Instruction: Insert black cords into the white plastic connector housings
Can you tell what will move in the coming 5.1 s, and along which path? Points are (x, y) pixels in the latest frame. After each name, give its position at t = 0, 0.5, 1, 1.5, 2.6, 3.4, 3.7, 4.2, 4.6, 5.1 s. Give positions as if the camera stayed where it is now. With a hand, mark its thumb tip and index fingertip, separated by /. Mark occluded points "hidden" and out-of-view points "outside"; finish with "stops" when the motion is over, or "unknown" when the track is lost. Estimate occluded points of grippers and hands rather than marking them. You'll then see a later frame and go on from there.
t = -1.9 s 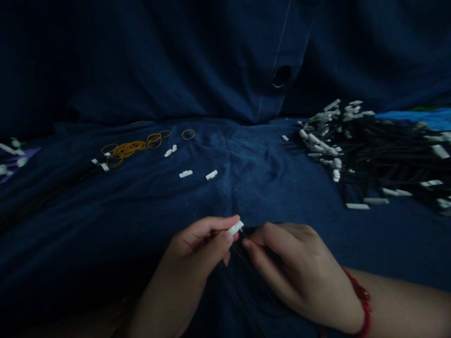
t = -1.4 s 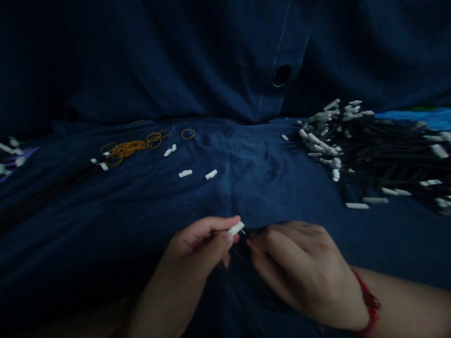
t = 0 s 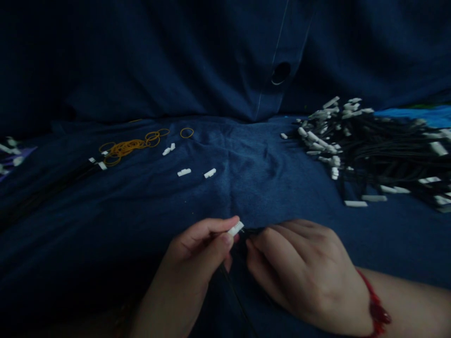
white plastic connector housing: (236, 228) (235, 227) (236, 227) (235, 227) (238, 231) (228, 220) (229, 222) (228, 220) (226, 219) (230, 223)
bunch of thin black cords: (244, 261) (245, 264) (247, 266) (248, 267) (248, 269) (262, 248) (256, 237) (263, 246) (264, 245) (243, 252)
left hand: (233, 232)/(237, 224) (233, 232)/(239, 223) (234, 231)/(239, 225) (233, 232)/(236, 225) (233, 236)/(240, 228) (222, 222)/(230, 213) (226, 224)/(232, 213) (224, 223)/(232, 212) (225, 222)/(233, 210) (225, 226)/(233, 215)
right hand: (253, 251)/(267, 266) (251, 245)/(259, 258) (252, 243)/(257, 256) (253, 246)/(259, 260) (255, 245)/(258, 255) (299, 307)/(249, 300) (264, 299)/(245, 270) unknown

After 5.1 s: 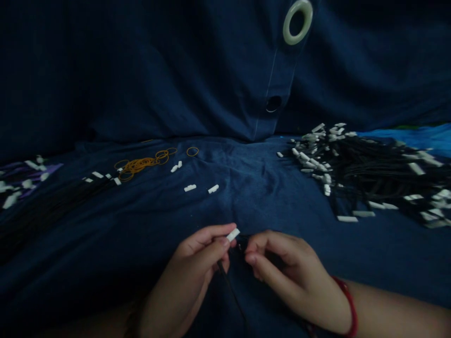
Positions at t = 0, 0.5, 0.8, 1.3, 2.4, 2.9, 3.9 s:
bunch of thin black cords: (243, 261) (242, 263) (241, 265) (241, 265) (248, 283) (245, 281) (244, 284)
left hand: (228, 238)/(235, 228) (229, 239)/(236, 230) (227, 239)/(235, 231) (229, 238)/(236, 230) (243, 248)/(246, 236) (237, 245)/(242, 235) (236, 243)/(239, 234)
right hand: (250, 260)/(248, 266) (251, 255)/(251, 262) (251, 255)/(250, 264) (252, 253)/(251, 264) (252, 249)/(250, 254) (252, 252)/(251, 260) (252, 252)/(258, 258)

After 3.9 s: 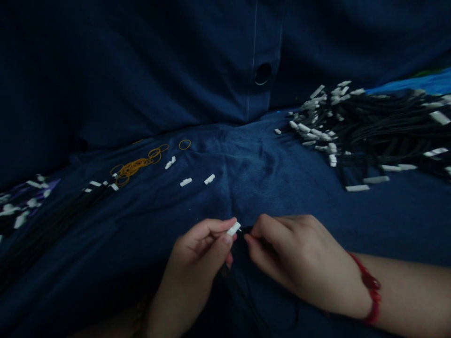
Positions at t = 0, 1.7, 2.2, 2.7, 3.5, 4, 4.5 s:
white plastic connector housing: (233, 229) (238, 235) (239, 235) (237, 232) (245, 227) (245, 235) (244, 240)
bunch of thin black cords: (245, 270) (272, 264) (272, 265) (263, 262) (256, 270) stops
left hand: (233, 231)/(236, 221) (237, 239)/(244, 229) (237, 240)/(245, 230) (237, 236)/(243, 224) (243, 243)/(246, 222) (248, 252)/(253, 231) (245, 245)/(249, 229)

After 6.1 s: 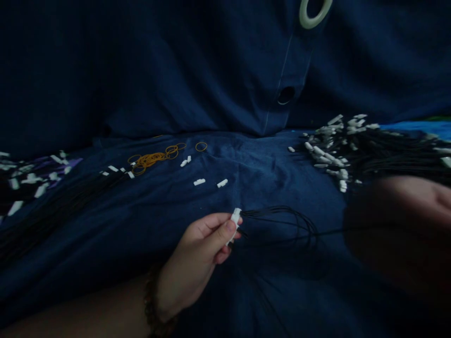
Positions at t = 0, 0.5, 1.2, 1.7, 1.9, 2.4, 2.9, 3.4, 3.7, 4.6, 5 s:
white plastic connector housing: (235, 217) (241, 223) (249, 235) (249, 235) (249, 235) (251, 237) (253, 238) (246, 230) (248, 234) (251, 237) (251, 236)
bunch of thin black cords: (277, 237) (280, 242) (271, 238) (272, 238) (273, 237) (281, 236) (282, 233) (281, 236) (286, 243) stops
left hand: (240, 221)/(243, 224) (245, 226)/(249, 229) (251, 239)/(256, 245) (251, 240)/(256, 247) (252, 240)/(256, 247) (254, 242)/(256, 247) (256, 243)/(258, 252) (249, 234)/(253, 242) (250, 238)/(253, 244) (254, 242)/(257, 247) (254, 241)/(257, 246)

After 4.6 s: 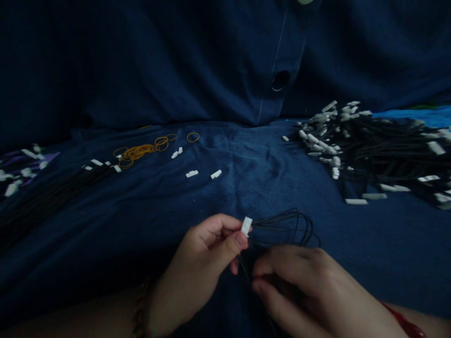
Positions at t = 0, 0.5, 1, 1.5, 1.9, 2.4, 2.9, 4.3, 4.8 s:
white plastic connector housing: (246, 226) (246, 226) (235, 215) (242, 219) (247, 227) (247, 228) (251, 231) (247, 225) (240, 218)
bunch of thin black cords: (278, 235) (278, 232) (281, 234) (280, 231) (269, 233) (268, 232) (272, 232) (266, 235) (277, 235)
left hand: (249, 231)/(252, 236) (248, 230)/(251, 235) (239, 219)/(245, 227) (245, 221)/(250, 233) (248, 229)/(253, 241) (248, 229)/(254, 245) (251, 236)/(254, 245) (248, 228)/(254, 238) (241, 219)/(248, 227)
right hand: (270, 284)/(255, 291) (271, 274)/(259, 281) unknown

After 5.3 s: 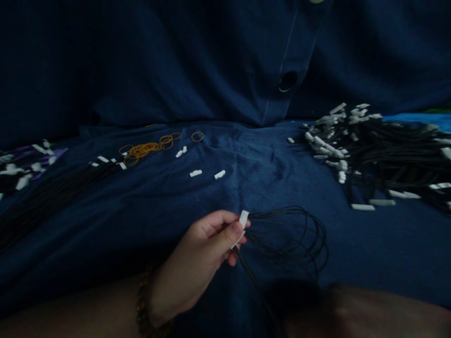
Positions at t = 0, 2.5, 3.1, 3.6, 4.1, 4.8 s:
white plastic connector housing: (243, 220) (248, 221) (253, 227) (254, 228) (257, 230) (259, 232)
bunch of thin black cords: (283, 244) (280, 238) (271, 236) (272, 236) (276, 239) (278, 240)
left hand: (246, 220)/(251, 230) (249, 225)/(255, 232) (253, 229)/(259, 243) (255, 230)/(263, 239) (255, 233)/(261, 242) (255, 235)/(263, 238)

